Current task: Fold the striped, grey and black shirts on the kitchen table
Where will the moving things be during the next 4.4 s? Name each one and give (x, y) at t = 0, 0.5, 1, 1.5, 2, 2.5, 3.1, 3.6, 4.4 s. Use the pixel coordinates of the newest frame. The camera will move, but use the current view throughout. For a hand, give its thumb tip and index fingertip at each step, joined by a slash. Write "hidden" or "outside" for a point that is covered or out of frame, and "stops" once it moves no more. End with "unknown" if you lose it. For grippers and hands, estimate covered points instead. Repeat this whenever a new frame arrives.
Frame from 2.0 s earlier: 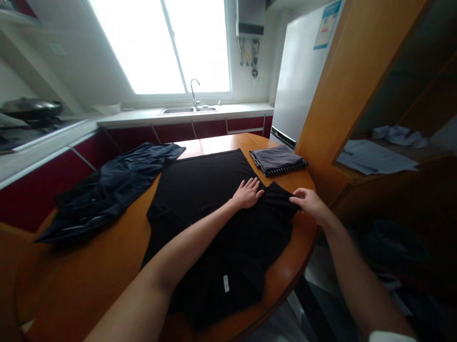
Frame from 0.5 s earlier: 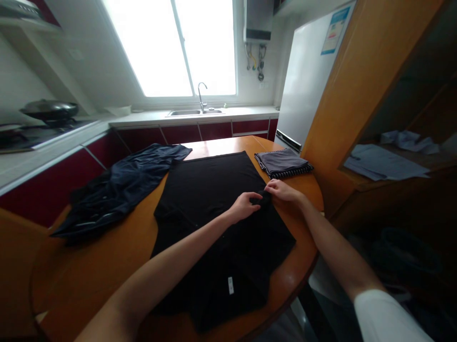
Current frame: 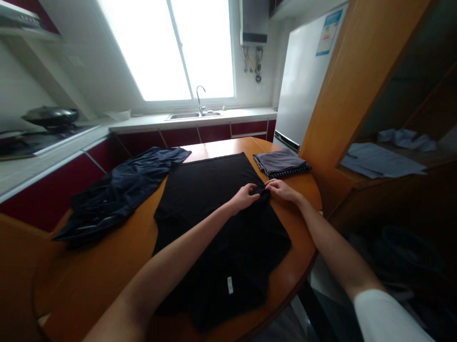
left hand: (260, 198)/(257, 188) (263, 190)/(261, 180) (253, 213)/(256, 194) (287, 242)/(287, 242) (315, 310)/(309, 312) (247, 225)/(255, 213) (255, 212)/(255, 215) (270, 209)/(273, 197) (272, 211)/(278, 209)

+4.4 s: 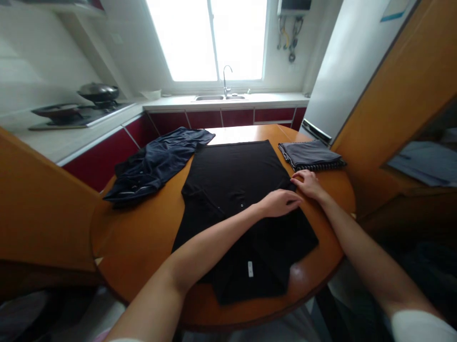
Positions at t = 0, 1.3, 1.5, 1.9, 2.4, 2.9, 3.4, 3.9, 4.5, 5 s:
left hand: (298, 204)/(304, 203) (277, 186)/(284, 184) (276, 187)/(282, 186) (288, 190)/(293, 183) (295, 201)/(291, 186) (288, 196)/(287, 183) (284, 194)/(286, 183) (286, 191)/(288, 180) (288, 187)/(291, 173) (207, 196)/(208, 183)
right hand: (293, 178)/(294, 178) (294, 177)/(291, 182) (292, 179)/(290, 181) (296, 174)/(294, 176) (290, 176)/(290, 174) (290, 179)/(283, 175) (288, 202)/(280, 187) (324, 240)/(308, 233) (313, 192)/(302, 185) (275, 173)/(268, 168)

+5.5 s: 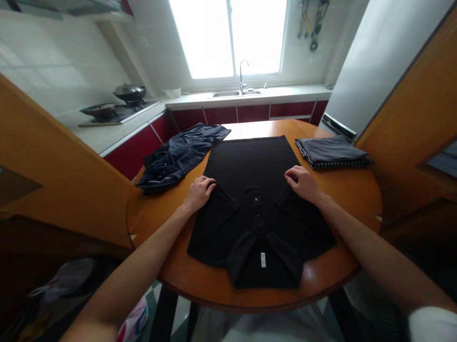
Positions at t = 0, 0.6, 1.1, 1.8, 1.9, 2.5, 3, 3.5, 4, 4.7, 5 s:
left hand: (215, 184)/(216, 182) (213, 186)/(212, 182) (231, 193)/(231, 181) (218, 183)/(221, 172) (220, 183)/(222, 173) (225, 188)/(223, 177) (232, 193)/(232, 181) (234, 194)/(233, 181) (247, 231)/(246, 232) (246, 237)/(245, 237) (244, 235)/(246, 238)
right hand: (286, 176)/(283, 177) (288, 176)/(284, 176) (274, 189)/(271, 179) (283, 180)/(281, 170) (283, 178)/(281, 168) (275, 186)/(275, 175) (270, 192)/(266, 179) (269, 195)/(264, 183) (276, 231)/(273, 227) (276, 237)/(274, 238) (277, 235)/(278, 240)

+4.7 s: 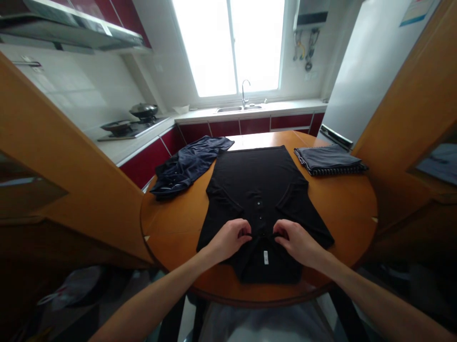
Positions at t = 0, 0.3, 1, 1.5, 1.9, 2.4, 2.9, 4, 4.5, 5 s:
left hand: (250, 237)/(249, 237) (248, 236)/(250, 238) (251, 234)/(248, 244) (251, 234)/(250, 242) (254, 265)/(263, 235) (244, 291)/(256, 248) (239, 255)/(246, 248) (267, 255)/(267, 225) (266, 258)/(262, 226) (264, 256)/(258, 225)
right hand: (278, 238)/(276, 238) (279, 235)/(279, 240) (277, 235)/(279, 241) (278, 234)/(278, 238) (281, 249)/(269, 234) (295, 287)/(277, 250) (293, 250)/(286, 245) (275, 242)/(264, 220) (274, 246)/(266, 220) (278, 244)/(271, 218)

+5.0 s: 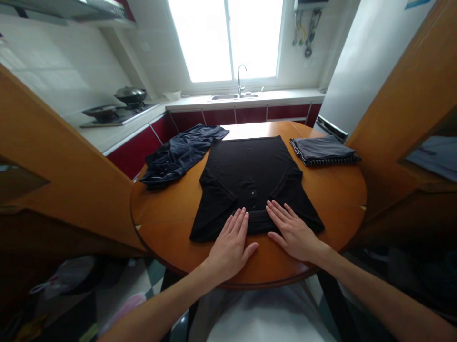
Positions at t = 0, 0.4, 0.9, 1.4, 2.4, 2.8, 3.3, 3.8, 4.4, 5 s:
left hand: (256, 243)/(251, 213) (253, 240)/(252, 215) (252, 243)/(254, 217) (238, 253)/(231, 223) (246, 244)/(251, 214) (248, 244)/(252, 217) (248, 243)/(252, 217) (245, 234)/(250, 216) (211, 226)/(231, 215) (207, 235)/(221, 231)
right hand: (270, 232)/(264, 207) (270, 231)/(263, 209) (265, 239)/(256, 215) (278, 238)/(275, 212) (275, 235)/(266, 211) (272, 234)/(262, 212) (273, 233)/(263, 212) (272, 232)/(261, 213) (303, 222)/(282, 213) (307, 226)/(293, 224)

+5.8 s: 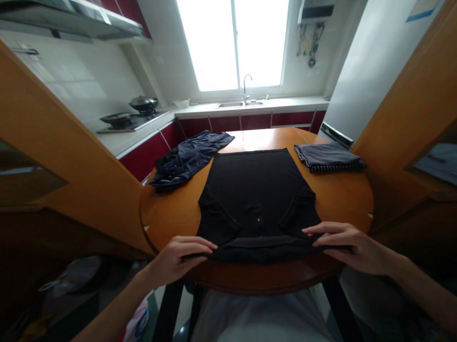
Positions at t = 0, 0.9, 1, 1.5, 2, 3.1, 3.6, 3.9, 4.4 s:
black polo shirt: (257, 200) (254, 186) (254, 185) (255, 183) stops
left hand: (206, 256)/(214, 254) (224, 182)/(222, 184) (224, 180)/(222, 181) (222, 176)/(222, 176) (232, 173)/(233, 166) (223, 176)/(221, 178) (227, 173)/(227, 168) (252, 189)/(252, 178) (223, 180)/(221, 172)
right hand: (324, 250)/(313, 249) (282, 179)/(284, 181) (281, 177)/(283, 179) (282, 172)/(283, 175) (281, 171)/(282, 171) (283, 172)/(283, 173) (277, 168)/(277, 163) (254, 186)/(254, 175) (288, 175)/(288, 170)

